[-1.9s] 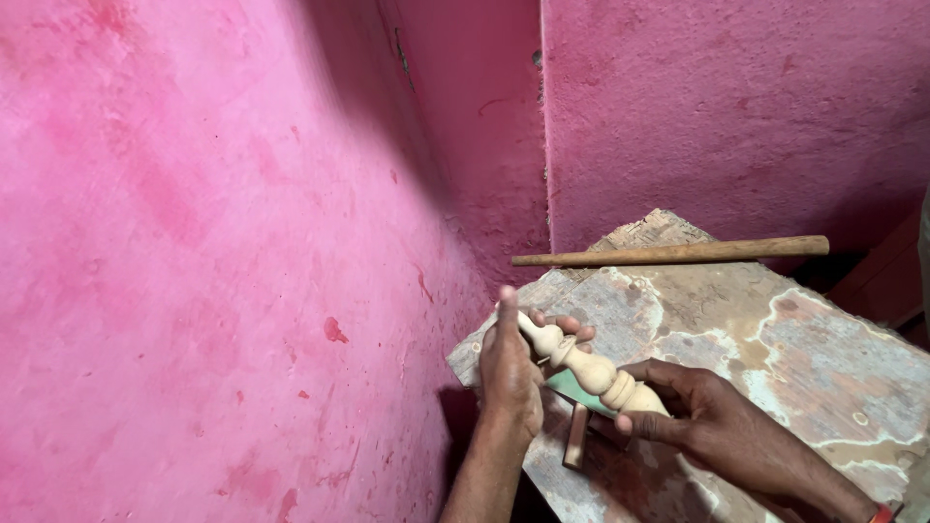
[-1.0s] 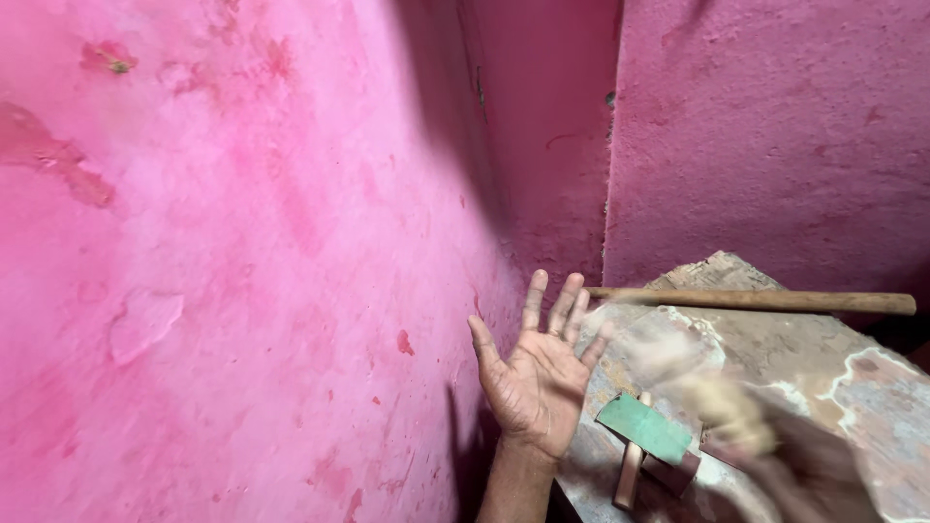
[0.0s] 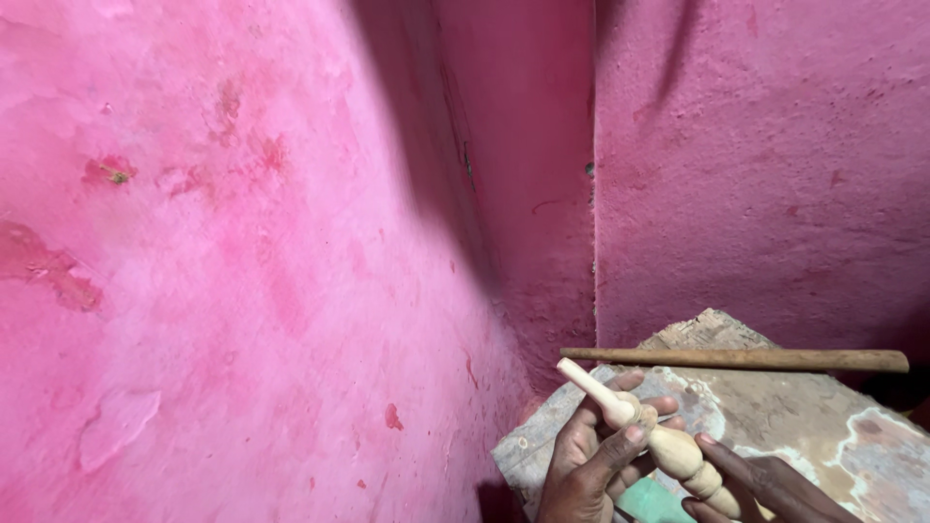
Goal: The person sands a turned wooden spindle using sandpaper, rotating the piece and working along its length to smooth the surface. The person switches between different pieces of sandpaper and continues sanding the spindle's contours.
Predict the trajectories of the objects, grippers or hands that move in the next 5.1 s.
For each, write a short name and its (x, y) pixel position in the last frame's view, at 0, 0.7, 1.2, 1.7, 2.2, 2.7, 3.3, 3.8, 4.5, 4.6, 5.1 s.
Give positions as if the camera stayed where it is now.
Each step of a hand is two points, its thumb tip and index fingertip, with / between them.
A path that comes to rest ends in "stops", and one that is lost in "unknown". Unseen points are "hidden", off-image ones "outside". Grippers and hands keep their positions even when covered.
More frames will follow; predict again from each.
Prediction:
turned wooden spindle: (702, 479) (678, 440) (642, 438) (643, 483) (698, 512) (709, 521) (679, 508) (680, 509) (624, 501) (623, 491) (628, 475)
left hand: (637, 424)/(634, 379) (622, 411)/(619, 380) (590, 398)/(610, 379) (636, 442)/(678, 447) (706, 502)/(736, 516) unknown
right hand: (698, 496)/(709, 427) (728, 482)/(713, 430) unknown

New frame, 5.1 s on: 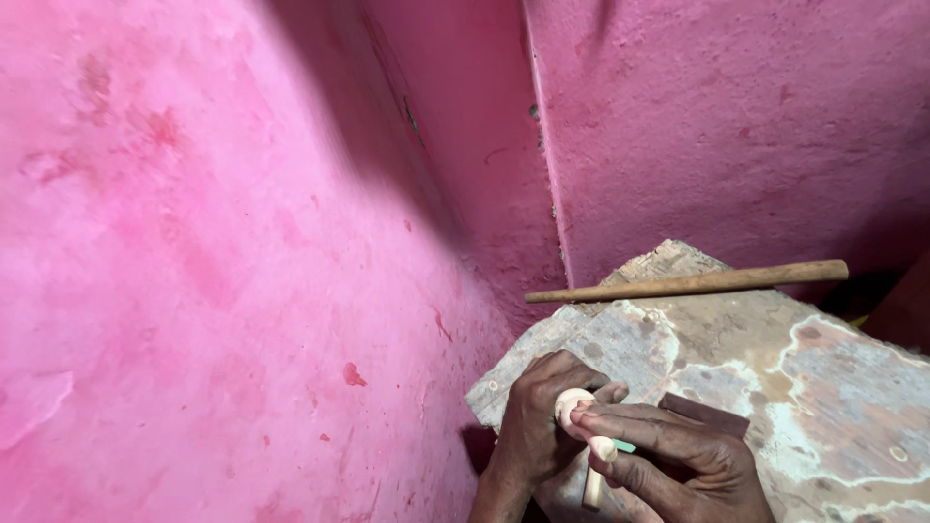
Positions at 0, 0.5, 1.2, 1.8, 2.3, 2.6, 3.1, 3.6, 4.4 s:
turned wooden spindle: (573, 407) (600, 434) (592, 429) (597, 473) (582, 472) (580, 470) (592, 442) (587, 424) (593, 431)
left hand: (627, 406)/(610, 390) (659, 438)/(634, 397) (654, 431)/(654, 402) (630, 432)/(649, 434) (605, 403)/(638, 419) (605, 402)/(631, 428) (641, 409)/(623, 408) (658, 421)/(605, 407) (648, 412)/(631, 421)
right hand: (604, 465)/(587, 418) (693, 379)/(689, 352) (706, 373)/(687, 362) (677, 388)/(672, 355) (694, 376)/(670, 348) (709, 363)/(657, 352) (714, 357)/(665, 336) (695, 361)/(662, 338) (719, 347)/(674, 346)

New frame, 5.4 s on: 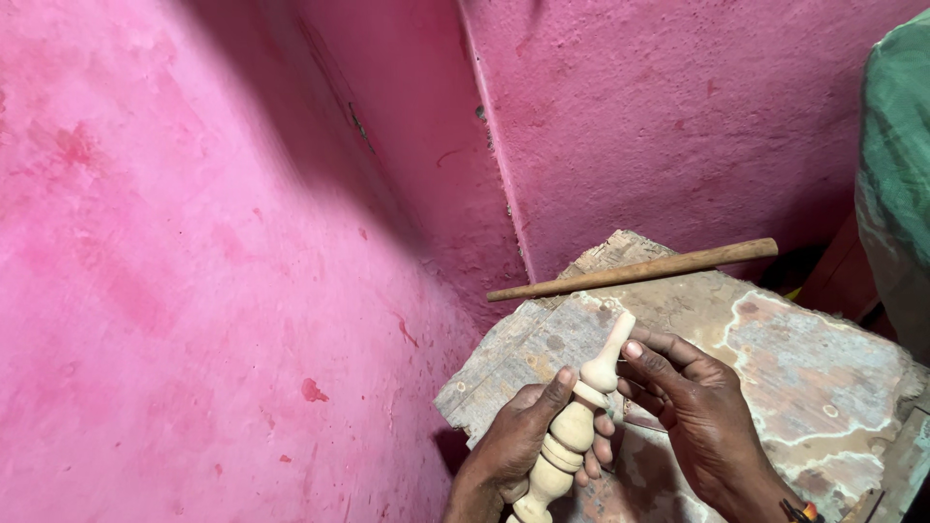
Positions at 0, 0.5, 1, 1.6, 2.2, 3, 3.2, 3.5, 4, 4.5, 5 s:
turned wooden spindle: (561, 453) (580, 416) (603, 354) (491, 368) (496, 371) (488, 372) (489, 373) (483, 372) (476, 369) (513, 377) (500, 374)
green-backed brown sandpaper: (604, 424) (604, 424) (604, 424) (604, 424) (567, 413) (563, 412) (564, 413) (576, 399) (645, 333) (593, 346) (657, 340)
left hand: (560, 370)/(601, 403) (598, 380)/(592, 394) (651, 412)/(627, 365) (536, 350)/(546, 321) (546, 358)/(554, 329) (551, 361)/(545, 329) (550, 361)/(544, 329) (542, 356)/(533, 324) (531, 345)/(517, 319) (572, 360)/(557, 332) (560, 356)/(545, 330)
right hand: (638, 351)/(623, 337) (652, 335)/(617, 350) (708, 316)/(681, 326) (630, 363)/(623, 372) (591, 457)/(598, 405) (579, 439)/(597, 407) (579, 441)/(594, 398) (589, 414)/(603, 385) (699, 318)/(649, 323) (601, 382)/(603, 322) (662, 337)/(661, 329)

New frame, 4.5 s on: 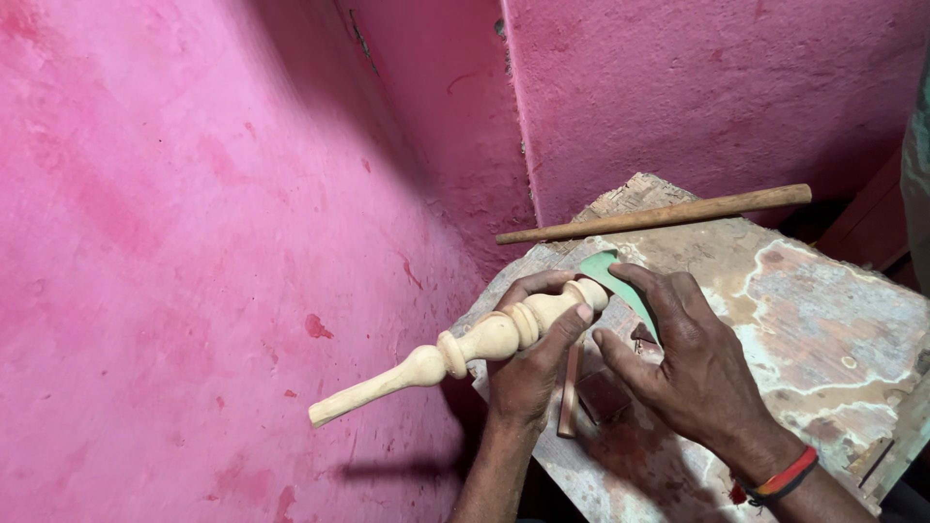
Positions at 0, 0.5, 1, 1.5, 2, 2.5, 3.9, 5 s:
turned wooden spindle: (522, 324) (508, 321) (517, 324) (514, 324) (521, 323) (563, 320) stops
green-backed brown sandpaper: (622, 285) (691, 283) (685, 283) (674, 291) (675, 294) (618, 310) (621, 335) (621, 348)
left hand: (585, 308)/(570, 279) (572, 304)/(557, 277) (582, 308)/(568, 277) (578, 303)/(562, 277) (578, 317)/(565, 297) (619, 326)/(612, 291) (605, 318)/(600, 307) (607, 316)/(597, 309)
right hand: (613, 333)/(618, 270) (680, 288)/(678, 281) (675, 279)/(672, 269) (678, 285)/(670, 281) (684, 282)/(680, 264) (648, 295)/(636, 306) (638, 315)/(620, 303) (626, 317)/(616, 303)

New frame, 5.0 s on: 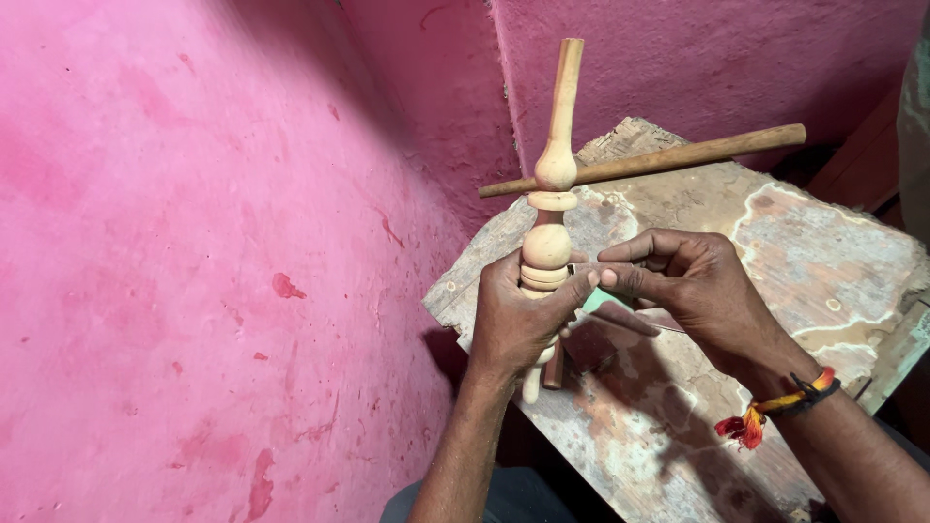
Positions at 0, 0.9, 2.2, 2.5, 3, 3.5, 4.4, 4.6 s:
green-backed brown sandpaper: (599, 293) (595, 288) (597, 273) (597, 272) (600, 276) (602, 258) (603, 255) (593, 265)
left hand: (592, 273)/(581, 266) (582, 285)/(577, 269) (581, 266)/(584, 265) (576, 260)/(576, 264) (594, 273)/(588, 264) (590, 270)/(585, 261) (596, 276)/(591, 279) (588, 277)/(587, 283)
right hand: (612, 275)/(602, 261) (614, 280)/(602, 268) (626, 269)/(610, 251) (625, 271)/(611, 253) (619, 266)/(604, 253) (619, 266)/(609, 227) (611, 267)/(600, 225) (602, 290)/(590, 232)

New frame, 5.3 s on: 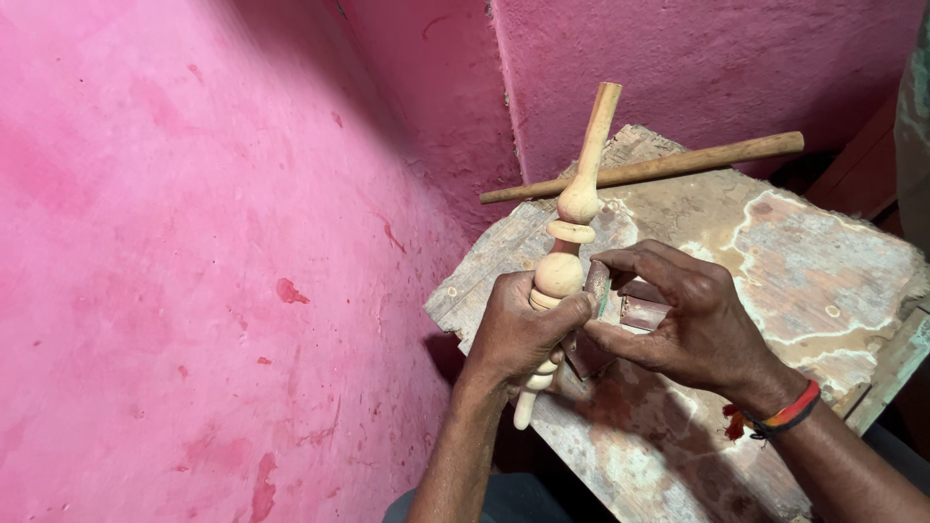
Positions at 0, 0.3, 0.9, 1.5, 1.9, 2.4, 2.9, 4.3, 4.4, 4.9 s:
turned wooden spindle: (551, 299) (547, 298) (547, 294) (502, 267) (513, 270) (510, 299) (479, 298) (486, 320) (482, 320) (478, 321)
green-backed brown sandpaper: (597, 289) (591, 287) (585, 260) (653, 245) (679, 236) (701, 211) (636, 229) (631, 231) (594, 256) (605, 250)
left hand: (588, 299)/(580, 313) (591, 290)/(582, 298) (593, 273)/(580, 274) (505, 246)/(525, 235) (526, 256)/(528, 220) (597, 287)/(584, 245) (562, 273)/(537, 236) (558, 276)/(536, 254) (560, 274)/(536, 255) (550, 275)/(530, 263)
right hand: (591, 329)/(598, 261) (589, 327)/(593, 255) (603, 269)/(584, 266) (666, 232)/(645, 253) (690, 226)/(663, 234) (721, 205)/(696, 217) (648, 251)/(652, 213) (633, 261)/(631, 235) (629, 264)/(625, 239) (629, 254)/(622, 225)

